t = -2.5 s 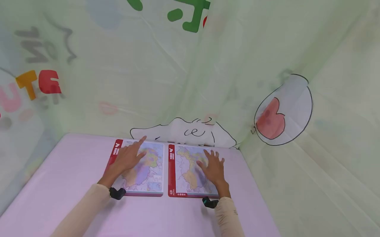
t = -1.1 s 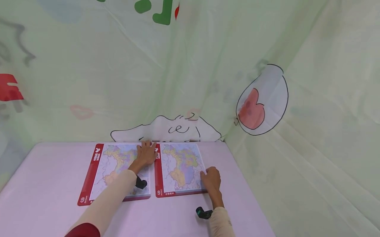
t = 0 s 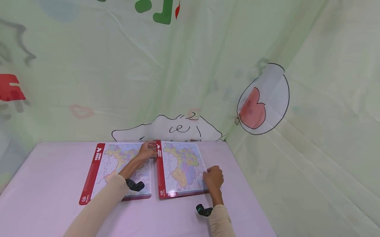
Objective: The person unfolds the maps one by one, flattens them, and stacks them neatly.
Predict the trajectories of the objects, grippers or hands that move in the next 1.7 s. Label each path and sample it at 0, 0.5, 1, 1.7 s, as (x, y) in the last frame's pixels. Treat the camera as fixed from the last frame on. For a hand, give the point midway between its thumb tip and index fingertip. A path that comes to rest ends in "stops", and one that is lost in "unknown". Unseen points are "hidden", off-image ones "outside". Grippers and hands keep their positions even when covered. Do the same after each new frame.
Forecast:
red-edged folding map: (182, 169) (183, 168) (181, 169) (168, 164)
left hand: (166, 148) (170, 154) (165, 158) (149, 156)
right hand: (216, 171) (217, 172) (214, 173) (204, 167)

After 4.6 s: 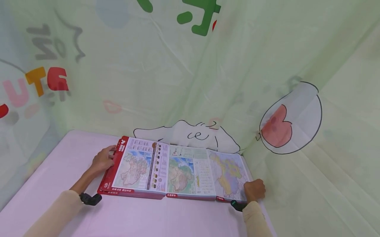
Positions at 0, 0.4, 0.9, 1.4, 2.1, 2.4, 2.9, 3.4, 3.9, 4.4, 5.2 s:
red-edged folding map: (131, 196) (131, 196) (131, 196) (131, 196) (131, 196) (131, 195) (131, 197) (132, 200) (129, 204) stops
left hand: (125, 154) (125, 153) (122, 156) (125, 144) (128, 143) (128, 143) (127, 145) (124, 151) (123, 157) (121, 161) (111, 174)
right hand: (262, 186) (262, 186) (262, 186) (239, 164) (187, 177) (184, 179) stops

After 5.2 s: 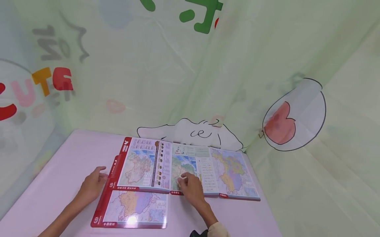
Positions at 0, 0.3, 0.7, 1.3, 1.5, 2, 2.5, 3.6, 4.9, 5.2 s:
red-edged folding map: (134, 203) (134, 203) (133, 203) (134, 202) (134, 202) (134, 202) (134, 204) (139, 216) (156, 171) (157, 167)
left hand: (115, 172) (114, 187) (110, 192) (112, 196) (113, 196) (109, 193) (110, 197) (106, 212) (137, 166) (140, 163)
right hand: (187, 179) (178, 195) (176, 200) (175, 198) (175, 200) (174, 197) (174, 200) (183, 212) (194, 172) (196, 168)

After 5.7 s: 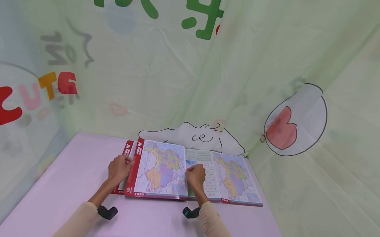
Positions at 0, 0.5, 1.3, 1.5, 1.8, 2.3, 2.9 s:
red-edged folding map: (158, 169) (163, 168) (177, 169) (181, 169) (184, 169) (187, 171) (188, 173)
left hand: (142, 162) (141, 163) (135, 162) (134, 162) (133, 162) stops
right hand: (197, 171) (200, 171) (230, 170) (242, 172) (255, 174) (264, 179) (265, 181)

